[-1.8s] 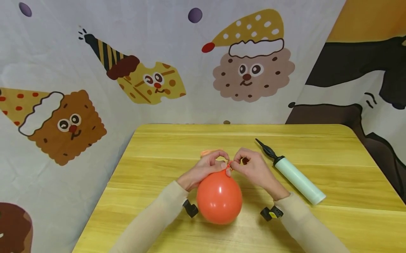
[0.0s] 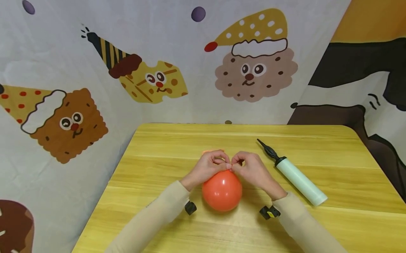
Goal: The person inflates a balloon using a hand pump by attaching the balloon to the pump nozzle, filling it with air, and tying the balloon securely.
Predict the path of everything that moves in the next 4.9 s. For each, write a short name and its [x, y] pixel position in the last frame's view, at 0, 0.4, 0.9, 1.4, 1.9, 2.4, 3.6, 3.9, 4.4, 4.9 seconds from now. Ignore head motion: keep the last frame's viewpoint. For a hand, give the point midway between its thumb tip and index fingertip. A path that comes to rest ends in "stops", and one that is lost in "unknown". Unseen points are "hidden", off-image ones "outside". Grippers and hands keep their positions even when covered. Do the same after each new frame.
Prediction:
red-orange inflated balloon: [222, 190] [223, 188] [229, 193] [229, 189] [215, 156] [213, 160] [214, 166] [214, 166] [216, 169] [215, 186]
left hand: [232, 166] [233, 165] [231, 168] [231, 166] [231, 165] [228, 169] [226, 172] [225, 173] [225, 172] [223, 175]
right hand: [233, 167] [233, 166] [234, 168] [234, 166] [235, 160] [231, 170] [227, 172] stops

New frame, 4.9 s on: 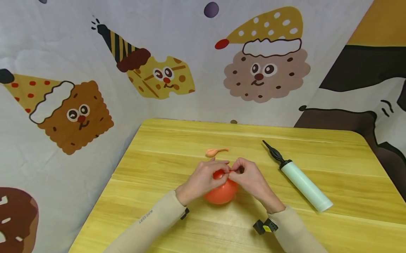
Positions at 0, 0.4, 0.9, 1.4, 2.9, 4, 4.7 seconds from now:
red-orange inflated balloon: [220, 186] [219, 182] [219, 171] [222, 177] [230, 176] [210, 159] [179, 135]
left hand: [229, 175] [224, 175] [217, 168] [222, 172] [219, 163] [203, 151] [174, 125]
right hand: [232, 174] [233, 174] [234, 172] [230, 174] [235, 174] [243, 162] [255, 164]

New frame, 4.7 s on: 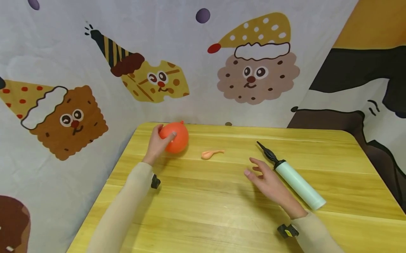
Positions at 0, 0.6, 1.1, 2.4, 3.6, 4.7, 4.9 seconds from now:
red-orange inflated balloon: [174, 138] [184, 126] stops
peach balloon: [209, 155] [209, 155] [220, 151] [206, 151] [206, 161] [212, 158] [211, 156]
mint green hand pump with black nozzle: [294, 179] [294, 179] [291, 179] [291, 177] [290, 176] [274, 180] [267, 183]
left hand: [169, 128] [169, 128] [218, 151] [209, 150] [207, 160] [213, 152] [213, 152]
right hand: [250, 164] [256, 166] [279, 170] [291, 177] [295, 178] [280, 186] [274, 189]

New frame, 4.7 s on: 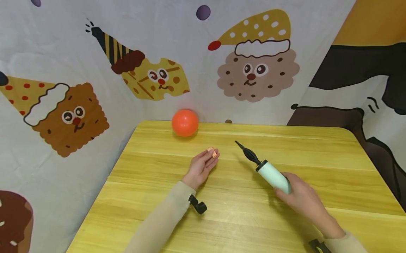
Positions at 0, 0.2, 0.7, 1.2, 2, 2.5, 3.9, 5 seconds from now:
peach balloon: [213, 152] [212, 150] [212, 149] [215, 150] [214, 148] [213, 147] [201, 142] [195, 142]
mint green hand pump with black nozzle: [273, 176] [267, 179] [261, 184] [258, 182] [252, 180] [248, 179] [233, 176] [227, 175]
left hand: [213, 150] [213, 149] [212, 148] [216, 150] [220, 149] [220, 147] [209, 143] [207, 145]
right hand: [280, 182] [274, 186] [267, 191] [264, 189] [258, 186] [253, 185] [240, 185] [232, 189]

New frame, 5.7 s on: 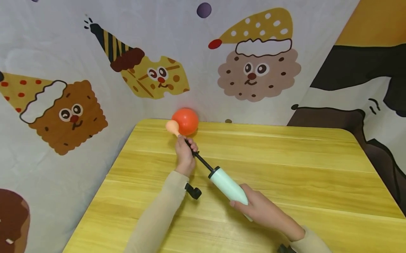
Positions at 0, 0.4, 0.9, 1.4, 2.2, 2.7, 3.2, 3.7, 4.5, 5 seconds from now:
peach balloon: [173, 127] [181, 129] [182, 130] [168, 126] [178, 128] [155, 125] [175, 128] [184, 128] [167, 126] [179, 132]
mint green hand pump with black nozzle: [223, 181] [226, 181] [219, 173] [221, 183] [216, 172] [226, 184] [220, 176] [222, 174] [225, 183] [220, 176]
left hand: [184, 137] [193, 139] [195, 141] [180, 137] [192, 140] [171, 134] [190, 140] [198, 141] [179, 138] [194, 145]
right hand: [233, 196] [235, 196] [225, 185] [229, 198] [224, 185] [238, 198] [228, 189] [224, 185] [230, 193] [223, 186]

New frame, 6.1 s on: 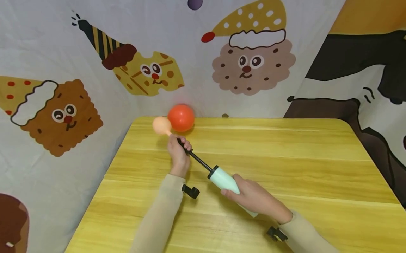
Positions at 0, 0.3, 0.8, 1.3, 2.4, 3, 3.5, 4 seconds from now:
peach balloon: [162, 126] [169, 126] [179, 126] [163, 126] [157, 121] [170, 126] [174, 128] [152, 126]
mint green hand pump with black nozzle: [222, 179] [220, 175] [218, 171] [226, 181] [219, 177] [216, 176] [213, 171] [224, 183]
left hand: [176, 136] [185, 138] [195, 139] [180, 137] [174, 133] [186, 139] [189, 141] [171, 137]
right hand: [227, 188] [224, 184] [221, 178] [231, 189] [226, 184] [221, 184] [218, 179] [231, 192]

